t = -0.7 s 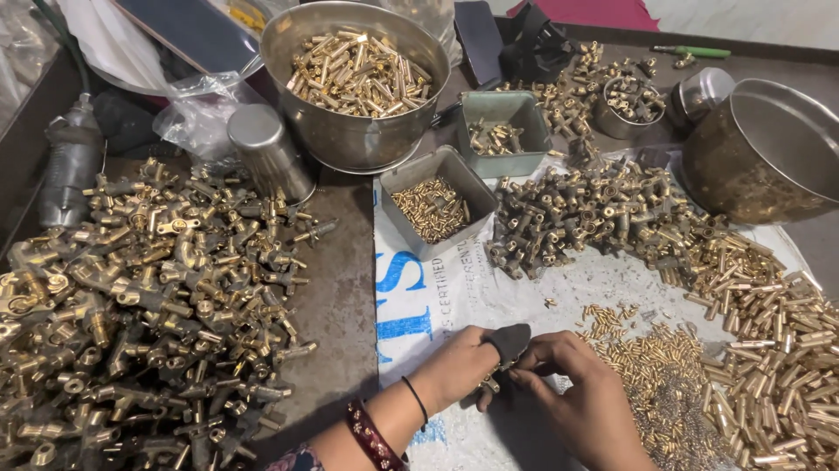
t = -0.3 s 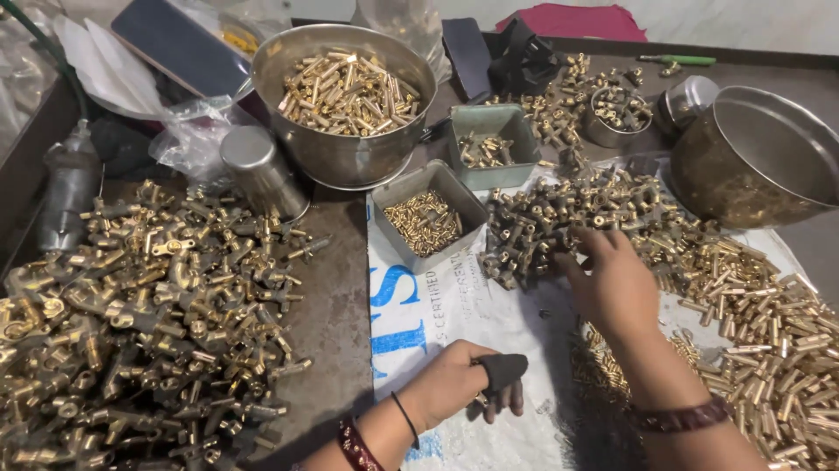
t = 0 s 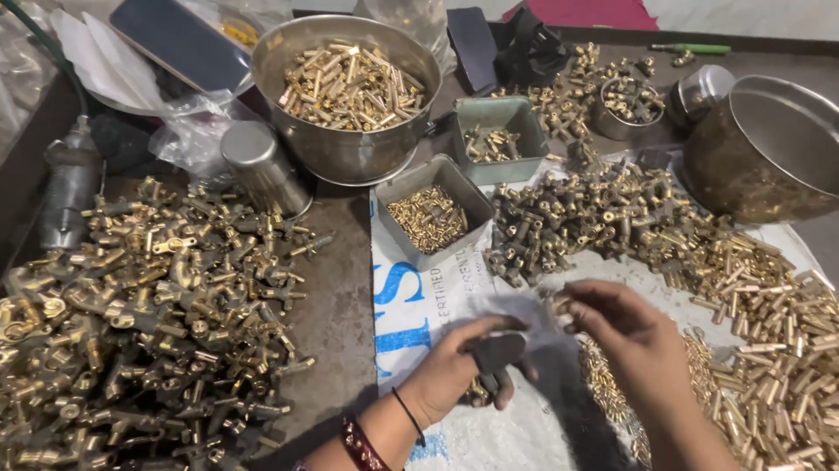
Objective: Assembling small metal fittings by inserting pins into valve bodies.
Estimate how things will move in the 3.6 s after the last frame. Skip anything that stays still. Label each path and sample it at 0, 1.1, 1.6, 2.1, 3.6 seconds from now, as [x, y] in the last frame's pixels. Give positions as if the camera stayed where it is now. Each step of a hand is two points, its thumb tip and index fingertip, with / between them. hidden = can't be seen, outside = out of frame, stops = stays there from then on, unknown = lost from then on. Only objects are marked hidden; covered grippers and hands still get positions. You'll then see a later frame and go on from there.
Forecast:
brass valve body: [476, 391] [486, 406] hidden hidden hidden
brass valve body: [561, 310] [507, 359] [518, 390] [516, 374] [504, 368]
left hand: [507, 349]/[529, 339] [522, 372]/[533, 377] [534, 409]/[545, 388] [530, 398]/[536, 389] [523, 392]/[526, 389]
right hand: [584, 305]/[579, 284] [550, 425]/[545, 395] [554, 394]/[556, 381] [649, 325]/[642, 303] [536, 369]/[535, 357]

